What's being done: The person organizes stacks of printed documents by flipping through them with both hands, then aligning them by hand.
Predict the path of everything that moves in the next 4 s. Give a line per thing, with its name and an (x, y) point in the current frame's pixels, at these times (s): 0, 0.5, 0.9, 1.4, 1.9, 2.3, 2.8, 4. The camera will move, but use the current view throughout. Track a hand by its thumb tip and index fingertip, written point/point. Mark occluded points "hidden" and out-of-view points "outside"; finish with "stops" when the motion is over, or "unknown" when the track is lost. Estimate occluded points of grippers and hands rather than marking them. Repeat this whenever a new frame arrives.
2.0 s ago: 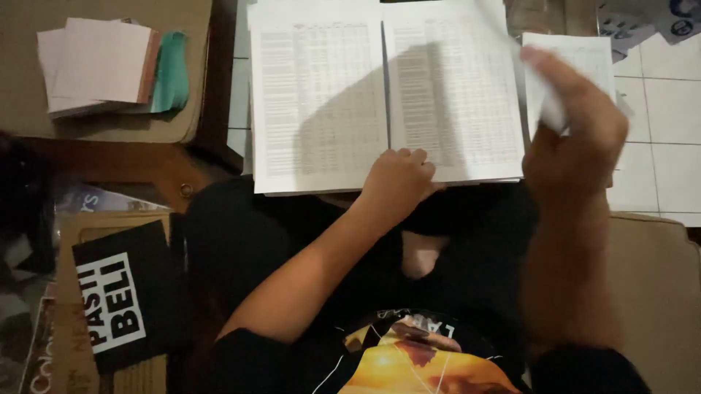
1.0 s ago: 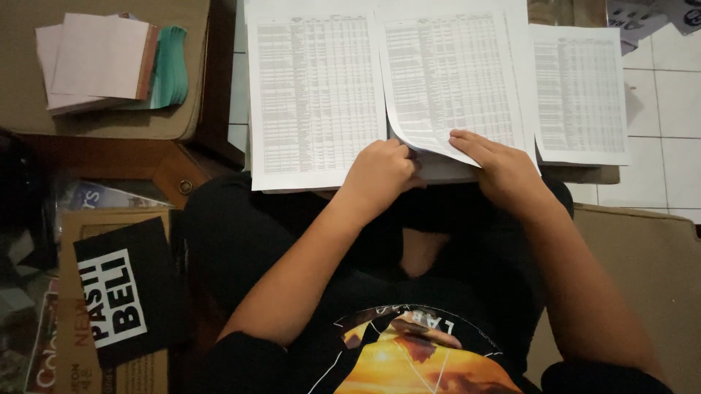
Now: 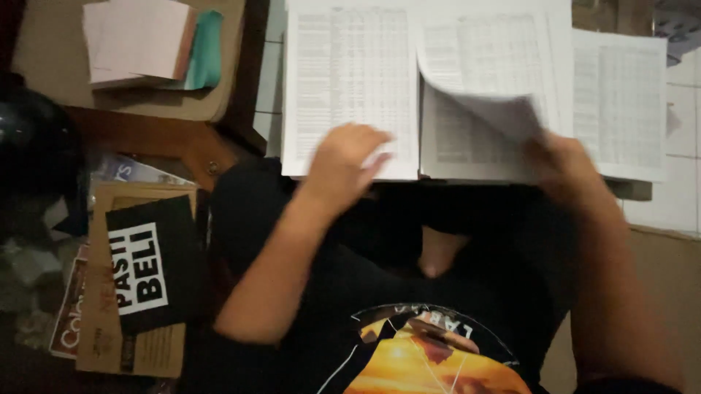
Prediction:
bundle of printed sheets: (487, 60) (350, 63) (348, 78) (502, 43) (487, 78) (484, 51) (344, 73) (355, 78)
left hand: (391, 154)/(391, 140) (314, 179)/(309, 171) (305, 172)/(301, 171) (433, 148)/(435, 134) (435, 164)/(433, 163) (388, 151)/(385, 144) (316, 178)/(311, 170) (312, 134)/(310, 138)
right hand: (544, 174)/(528, 154) (360, 130)/(351, 126) (347, 160)/(344, 146) (547, 57)/(537, 75) (505, 159)/(484, 140) (535, 142)/(533, 135) (345, 154)/(333, 143) (344, 166)/(348, 145)

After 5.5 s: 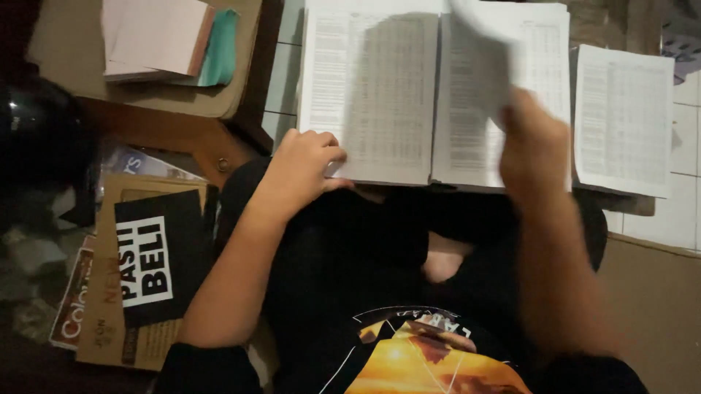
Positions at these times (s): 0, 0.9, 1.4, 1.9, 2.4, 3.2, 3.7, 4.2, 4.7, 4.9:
bundle of printed sheets: (482, 60) (368, 78) (508, 30) (492, 86) (490, 92) (515, 89) (496, 90) (482, 91) (492, 100) (483, 103)
left hand: (351, 187)/(341, 162) (336, 144)/(342, 140) (372, 48)/(351, 34) (386, 62)/(358, 42) (367, 64)/(381, 39) (368, 72)/(386, 36) (365, 79)/(398, 46) (366, 69)/(398, 45) (385, 73)/(302, 11) (385, 79)/(383, 55)
right hand: (514, 114)/(504, 104) (364, 163)/(359, 141) (568, 90)/(558, 83) (577, 117)/(603, 81) (627, 118)/(652, 82) (602, 113)/outside (611, 113)/(653, 79) (625, 118)/(656, 81) (589, 115)/(681, 84) (564, 121)/(562, 102)

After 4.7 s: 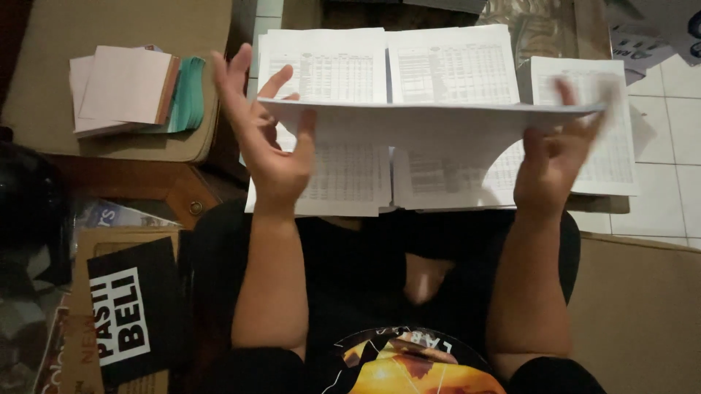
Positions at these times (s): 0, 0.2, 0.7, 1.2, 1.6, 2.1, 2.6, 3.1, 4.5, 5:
bundle of printed sheets: (427, 123) (421, 126) (416, 138) (414, 136) (464, 72) (325, 131) (407, 62) (407, 68) (700, 167) outside
left hand: (316, 109)/(216, 64) (317, 115)/(313, 92) (320, 120)/(298, 70) (314, 113)/(320, 104) (300, 97)/(276, 84) (282, 116)/(275, 64) (274, 127)/(279, 83) (279, 118)/(295, 100) (634, 169)/(624, 170) (589, 199)/(560, 144)
right hand: (531, 125)/(611, 88) (505, 134)/(501, 116) (513, 132)/(516, 91) (508, 136)/(498, 111) (548, 132)/(566, 121) (340, 249)/(325, 186) (441, 137)/(453, 106) (452, 134)/(465, 96) (619, 278)/(637, 263) (679, 258)/(697, 247)

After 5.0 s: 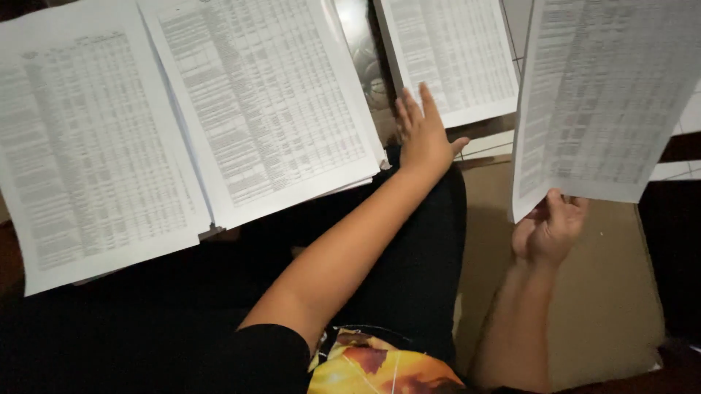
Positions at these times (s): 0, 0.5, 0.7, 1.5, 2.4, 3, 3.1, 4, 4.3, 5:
bundle of printed sheets: (608, 93) (553, 88) (531, 78) (459, 47) (457, 45) (458, 50) (458, 49) (457, 52) (456, 54) (449, 56)
left hand: (466, 140)/(420, 85) (448, 132)/(410, 91) (451, 132)/(411, 92) (417, 135)/(403, 89) (418, 134)/(403, 93) (414, 134)/(398, 93) (413, 135)/(396, 92) (415, 132)/(399, 95) (416, 132)/(398, 96) (427, 130)/(403, 93)
right hand: (553, 191)/(569, 176) (532, 171)/(547, 159) (524, 154)/(538, 142) (476, 112)/(482, 103) (476, 115)/(482, 112) (483, 117)/(491, 105) (482, 117)/(492, 103) (474, 116)/(482, 105) (473, 116)/(480, 104) (517, 97)/(508, 106)

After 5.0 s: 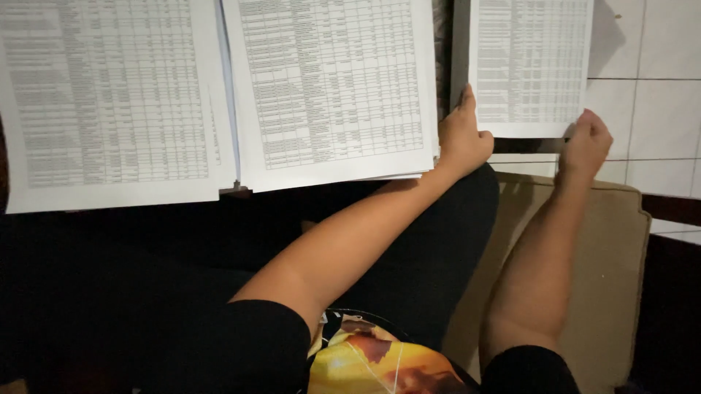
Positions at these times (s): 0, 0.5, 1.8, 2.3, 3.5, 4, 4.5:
bundle of printed sheets: (332, 71) (332, 71) (317, 45) (309, 33) (86, 38) outside (311, 43)
left hand: (482, 131)/(466, 84) (462, 201)/(476, 163) (264, 181)/(263, 179) (207, 190)/(206, 177) outside (299, 189)/(278, 167) (266, 195)/(259, 185)
right hand: (584, 121)/(572, 127) (491, 161)/(509, 139) (315, 196)/(313, 169) (339, 165)/(326, 153) (107, 170)/(100, 143) (354, 153)/(332, 101) (336, 176)/(290, 149)

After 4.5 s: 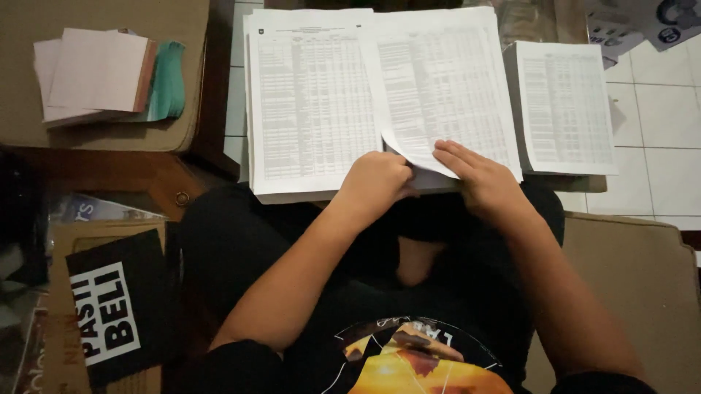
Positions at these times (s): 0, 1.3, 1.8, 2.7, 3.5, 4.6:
bundle of printed sheets: (436, 96) (345, 78) (320, 95) (323, 94) (519, 54) (440, 94)
left hand: (407, 190)/(403, 183) (301, 195)/(292, 184) (283, 192)/(280, 185) (272, 194)/(268, 190) (432, 191)/(414, 176) (399, 180)/(398, 181)
right hand: (465, 172)/(435, 154) (334, 150)/(314, 136) (322, 171)/(300, 156) (326, 181)/(303, 153) (541, 102)/(517, 87) (460, 176)/(436, 154)

